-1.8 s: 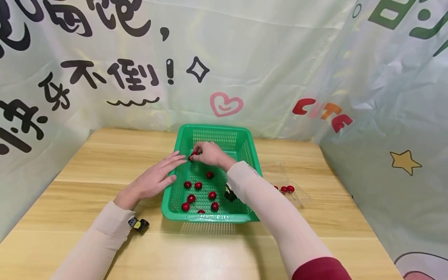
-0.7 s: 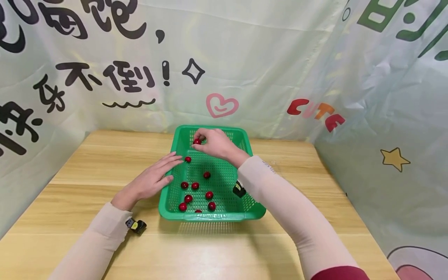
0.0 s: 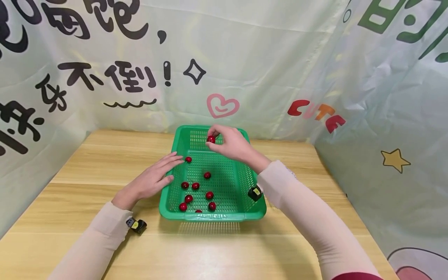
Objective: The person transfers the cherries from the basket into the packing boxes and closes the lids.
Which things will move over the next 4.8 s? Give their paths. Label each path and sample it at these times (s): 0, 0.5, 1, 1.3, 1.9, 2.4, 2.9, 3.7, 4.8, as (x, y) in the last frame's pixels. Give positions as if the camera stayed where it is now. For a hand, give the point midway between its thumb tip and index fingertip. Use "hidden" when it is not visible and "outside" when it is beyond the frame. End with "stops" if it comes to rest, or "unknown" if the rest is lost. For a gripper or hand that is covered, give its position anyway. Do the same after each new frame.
red cherry: (211, 140) (231, 136) (248, 145) (256, 152) (267, 165) (278, 170) (281, 176) (280, 190) (276, 194)
right hand: (210, 141) (231, 138) (249, 145) (257, 152) (270, 166) (280, 171) (283, 177) (282, 194) (281, 185)

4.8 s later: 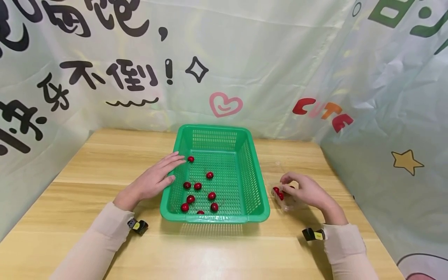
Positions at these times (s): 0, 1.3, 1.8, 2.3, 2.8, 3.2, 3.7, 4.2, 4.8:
right hand: (285, 186) (248, 153) (227, 144) (212, 140) (203, 148) (201, 158) (204, 166) (208, 172) (211, 175)

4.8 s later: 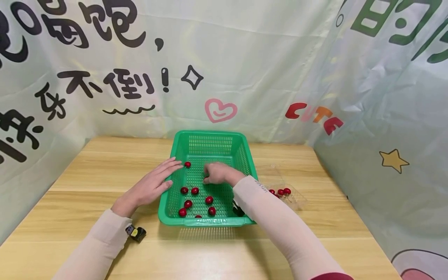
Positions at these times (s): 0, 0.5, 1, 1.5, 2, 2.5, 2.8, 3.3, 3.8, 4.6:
red cherry: hidden (206, 178) (205, 174) (201, 168) (200, 162) (202, 154) (207, 145) (216, 143) (231, 145) (257, 153)
right hand: (208, 179) (209, 182) (206, 177) (202, 172) (200, 166) (202, 156) (206, 148) (216, 145) (232, 148) (259, 156)

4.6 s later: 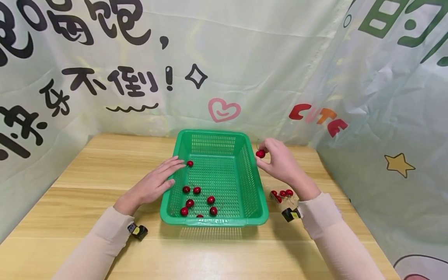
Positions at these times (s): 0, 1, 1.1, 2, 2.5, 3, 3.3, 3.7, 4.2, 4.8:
red cherry: (260, 154) (282, 176) (284, 179) (289, 190) (285, 198) (283, 202) (284, 204) stops
right hand: (262, 156) (284, 178) (286, 180) (289, 192) (288, 202) (286, 208) (287, 208) (286, 199) (279, 187) (265, 173)

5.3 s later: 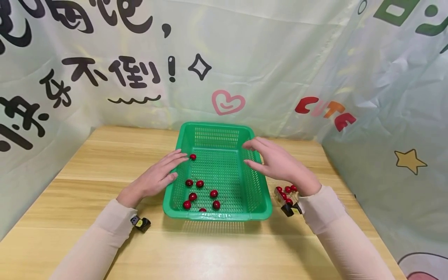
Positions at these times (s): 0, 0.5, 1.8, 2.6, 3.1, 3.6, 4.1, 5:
right hand: (247, 157) (225, 149) (200, 150) (198, 155) (197, 158) (194, 162) (195, 160) (197, 152)

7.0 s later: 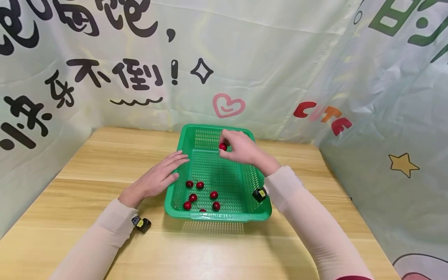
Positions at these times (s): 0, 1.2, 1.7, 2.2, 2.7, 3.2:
red cherry: (223, 146) (254, 151) (266, 160) (279, 170) (287, 179) (293, 186)
right hand: (225, 149) (257, 154) (269, 162) (283, 171) (291, 180) (296, 188)

